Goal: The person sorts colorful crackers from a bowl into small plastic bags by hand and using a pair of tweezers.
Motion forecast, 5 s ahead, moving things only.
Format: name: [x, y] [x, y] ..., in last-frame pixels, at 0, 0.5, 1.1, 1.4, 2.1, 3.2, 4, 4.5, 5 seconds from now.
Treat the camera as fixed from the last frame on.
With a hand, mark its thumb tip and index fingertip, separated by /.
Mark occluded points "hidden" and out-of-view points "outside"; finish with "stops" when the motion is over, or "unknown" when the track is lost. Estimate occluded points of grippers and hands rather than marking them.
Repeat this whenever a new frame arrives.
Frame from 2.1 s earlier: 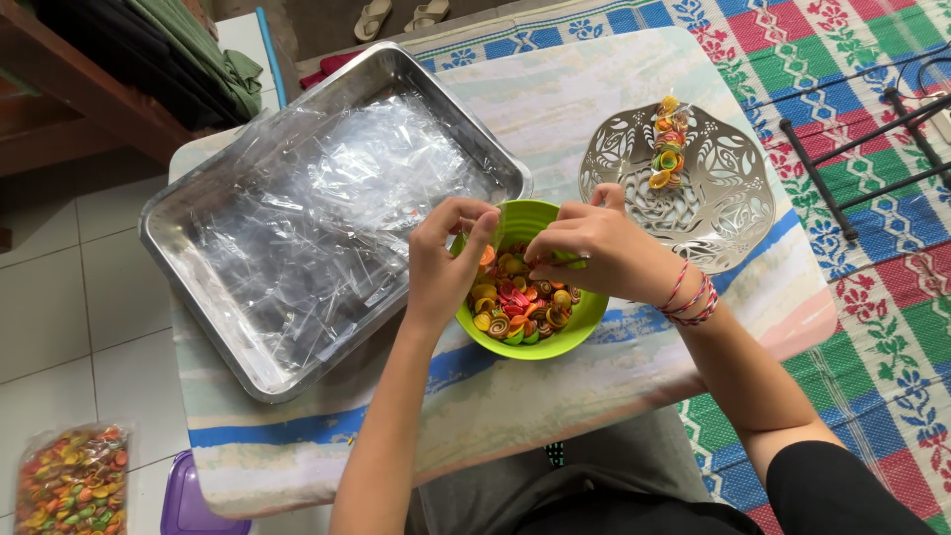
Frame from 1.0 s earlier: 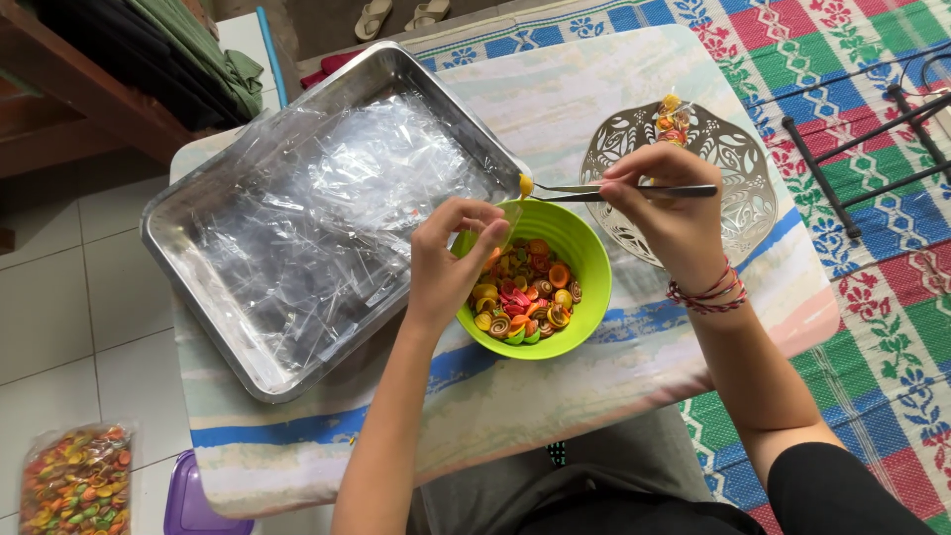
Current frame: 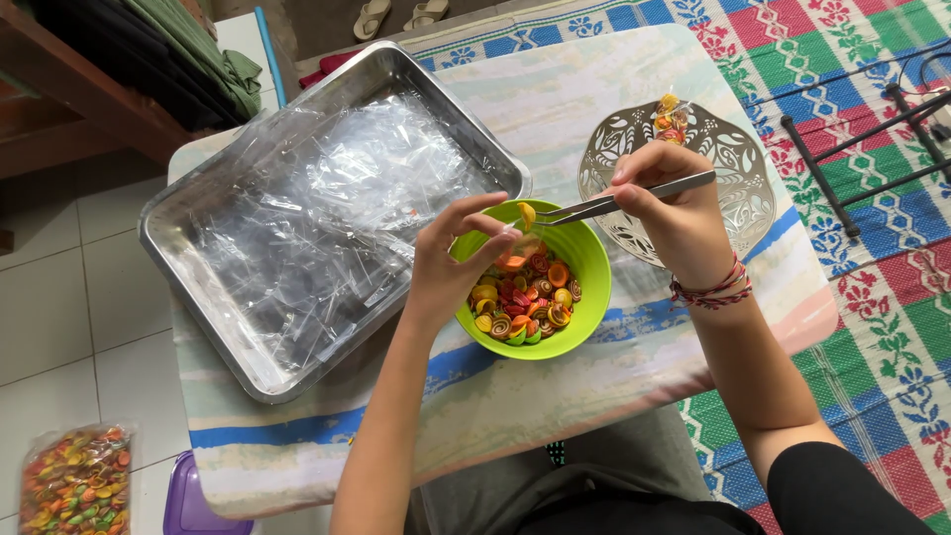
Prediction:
metal tweezers: [624, 199] [623, 199] [621, 197] [622, 198] [624, 195] [616, 202] [619, 204] [634, 207] [586, 247]
small yellow cracker: [528, 215] [526, 215] [523, 213] [525, 212] [536, 227] [527, 239] [531, 244] [508, 247] [511, 249]
left hand: [515, 241]/[506, 193] [518, 245]/[494, 182] [510, 232]/[512, 223] [497, 224]/[513, 215] [515, 241]/[525, 220] [517, 247]/[523, 223] [517, 245]/[521, 225] [508, 239]/[496, 237] [517, 254]/[495, 214]
right hand: [608, 186]/[616, 180] [605, 185]/[613, 179] [606, 185]/[611, 180] [607, 182]/[612, 177] [612, 183]/[611, 172] [592, 198]/[584, 181] [593, 192]/[589, 192] [632, 172]/[606, 221] [529, 240]/[529, 248]

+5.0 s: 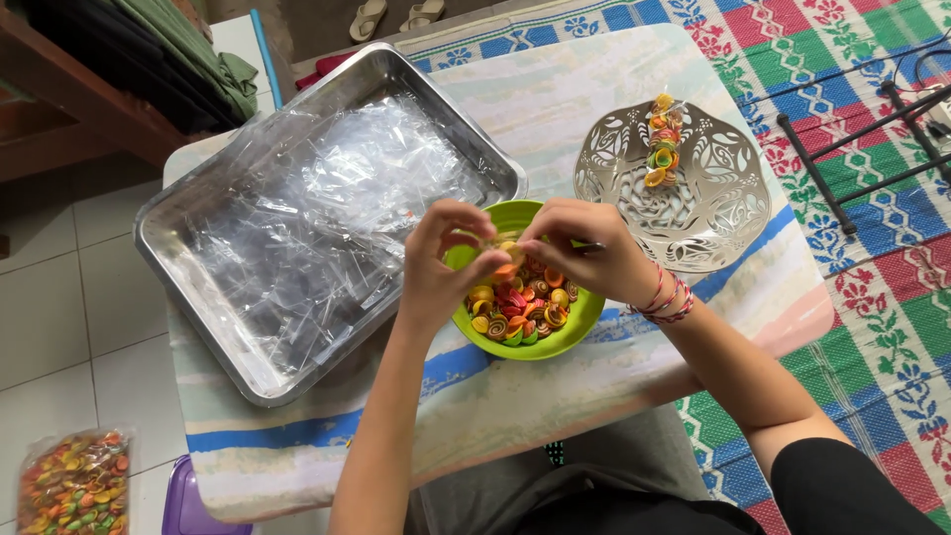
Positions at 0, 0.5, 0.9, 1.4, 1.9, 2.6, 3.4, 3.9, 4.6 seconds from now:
metal tweezers: [580, 247] [614, 228] [606, 229] [576, 249] [584, 242] [581, 243] stops
small clear plastic bag with a few crackers: [505, 259] [511, 259] [503, 256] [507, 240] [504, 224] [500, 228] [514, 231] [515, 233] [488, 242]
small yellow cracker: [505, 250] [494, 253] [485, 256] [492, 237] [486, 218] [480, 225] [496, 231] [499, 234] [481, 239]
left hand: [511, 255]/[489, 215] [513, 247]/[523, 233] [492, 223]/[496, 217] [504, 245]/[491, 204] [510, 241]/[494, 194] [516, 250]/[502, 203] [517, 244]/[508, 212] [518, 249]/[502, 196] [504, 255]/[491, 185]
right hand: [523, 241]/[523, 248] [566, 200]/[527, 227] [589, 189]/[539, 219] [522, 252]/[507, 240] [530, 250]/[504, 226] [519, 249]/[505, 232] [521, 252]/[514, 232] [526, 252]/[512, 231] [525, 247]/[497, 215]

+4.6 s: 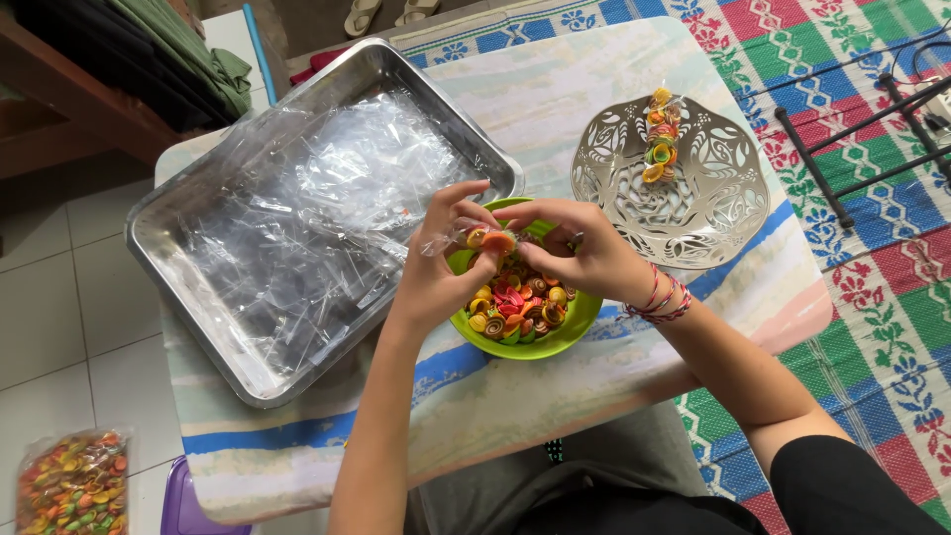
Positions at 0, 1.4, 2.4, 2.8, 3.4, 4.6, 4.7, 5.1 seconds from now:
small clear plastic bag with a few crackers: [484, 241] [473, 240] [488, 231] [495, 231] [501, 224] [502, 223] [504, 224] [526, 248]
left hand: [500, 254]/[486, 184] [492, 258]/[462, 167] [511, 262]/[466, 161] [508, 273]/[491, 176] [506, 260]/[489, 173] [505, 253]/[492, 197] [509, 255]/[498, 198] [512, 266]/[504, 210]
right hand: [521, 246]/[493, 214] [516, 243]/[500, 218] [516, 243]/[500, 228] [519, 231]/[509, 230] [523, 222]/[513, 222] [512, 243]/[506, 236] [516, 238]/[512, 236] [517, 248]/[512, 234]

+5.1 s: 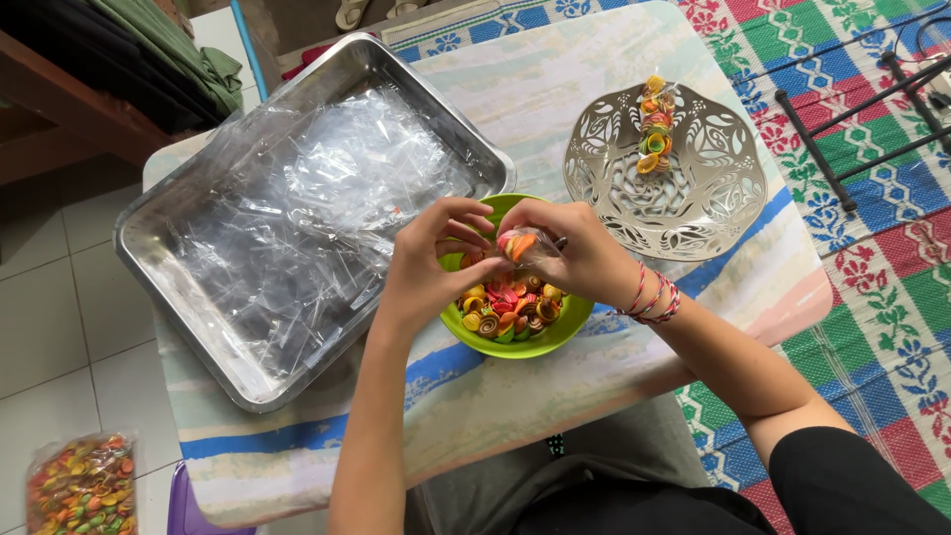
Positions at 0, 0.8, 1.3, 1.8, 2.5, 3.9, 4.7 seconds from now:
small clear plastic bag with a few crackers: [517, 245] [494, 232] [489, 230] [488, 235] [486, 233] [476, 227] [475, 242]
left hand: [503, 264]/[492, 208] [495, 233]/[492, 212] [486, 220]/[483, 210] [487, 220]/[480, 219] [510, 244]/[483, 182] [501, 246]/[476, 202] [490, 242]/[495, 224]
right hand: [508, 245]/[503, 232] [499, 259]/[492, 244] [500, 255]/[487, 226] [499, 262]/[492, 248] [501, 252]/[492, 232] [507, 237]/[497, 233] [505, 236]/[486, 211]

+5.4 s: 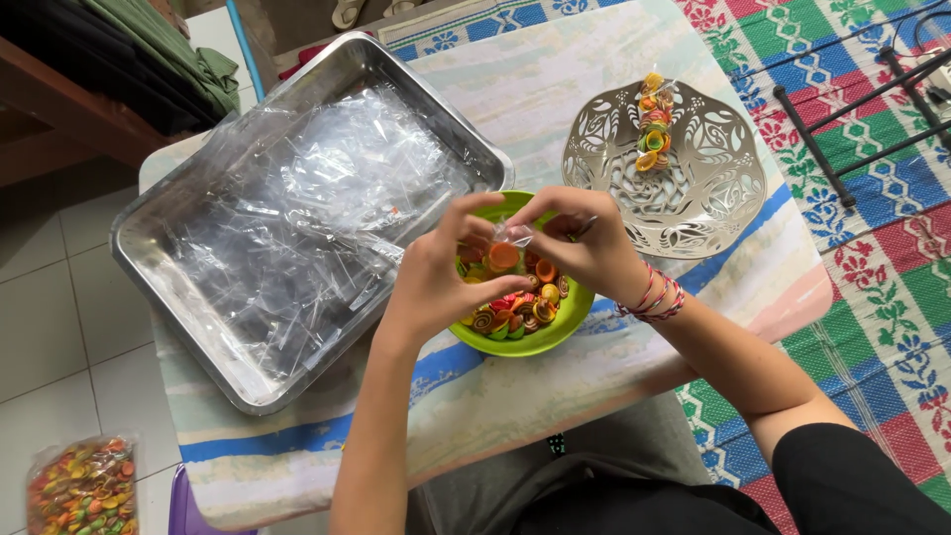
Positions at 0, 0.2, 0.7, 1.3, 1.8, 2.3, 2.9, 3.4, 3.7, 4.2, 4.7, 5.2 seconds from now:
metal tweezers: [582, 227] [596, 217] [606, 201] [591, 212] [552, 249] [563, 235] [586, 231] [562, 226] [541, 233] [528, 233] [512, 244] [520, 235]
small clear plastic bag with a few crackers: [505, 248] [508, 244] [514, 245] [473, 246] [485, 234] [491, 222] [507, 244] [477, 240] [472, 234] [465, 229] [472, 224] [473, 228]
left hand: [527, 287]/[499, 197] [516, 277]/[515, 211] [516, 279]/[522, 240] [450, 222]/[489, 224] [494, 230]/[472, 228] [502, 255]/[495, 202] [513, 251]/[506, 243] [472, 219]/[468, 220] [473, 216]/[471, 211] [467, 214]/[469, 211] [483, 225]/[479, 219] [485, 218]/[481, 209]
right hand: [511, 229]/[507, 225] [522, 213]/[519, 214] [530, 194]/[523, 200] [520, 219]/[502, 198] [490, 291]/[478, 228] [499, 253]/[482, 212] [520, 221]/[508, 212] [624, 185]/[542, 220] [520, 239]/[511, 228] [505, 249]/[503, 240] [488, 266]/[492, 254] [496, 249]/[498, 243]

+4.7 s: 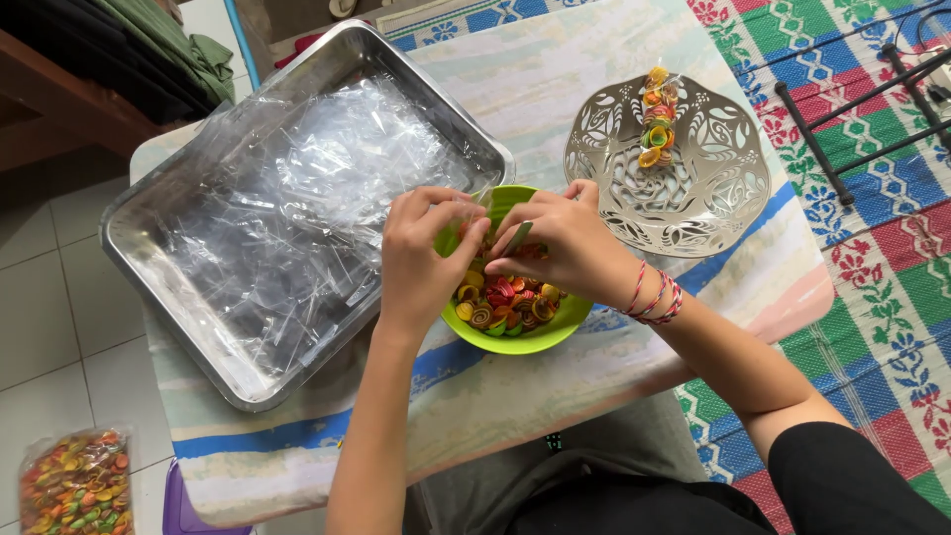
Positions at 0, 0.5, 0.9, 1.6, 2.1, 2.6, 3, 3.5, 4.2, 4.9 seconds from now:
metal tweezers: [514, 242] [523, 233] [519, 240] [520, 234] [524, 261] [549, 232] [615, 183] [625, 181] [603, 191] [586, 188]
small clear plastic bag with a few crackers: [474, 221] [475, 226] [476, 224] [472, 227] [470, 231] [472, 233] [490, 241] [499, 237] [500, 241] [495, 244]
yellow-orange cracker: hidden hidden hidden hidden [476, 294] [483, 282] [527, 206] [523, 196] [507, 218] [501, 230]
left hand: [485, 223]/[481, 216] [487, 216]/[483, 207] [482, 217]/[480, 212] [474, 203]/[478, 197] [464, 204]/[471, 200] [471, 207]/[476, 201] [497, 233]/[495, 225] [500, 243]/[481, 199] [505, 250]/[477, 191] [505, 250]/[485, 193]
right hand: [490, 265]/[494, 253] [498, 247]/[500, 242] [492, 250]/[494, 242] [495, 249]/[495, 244] [497, 280]/[499, 277] [518, 247]/[513, 244] [606, 174]/[601, 176] [602, 179]/[601, 180] [572, 193]/[569, 196] [563, 186]/[562, 183]

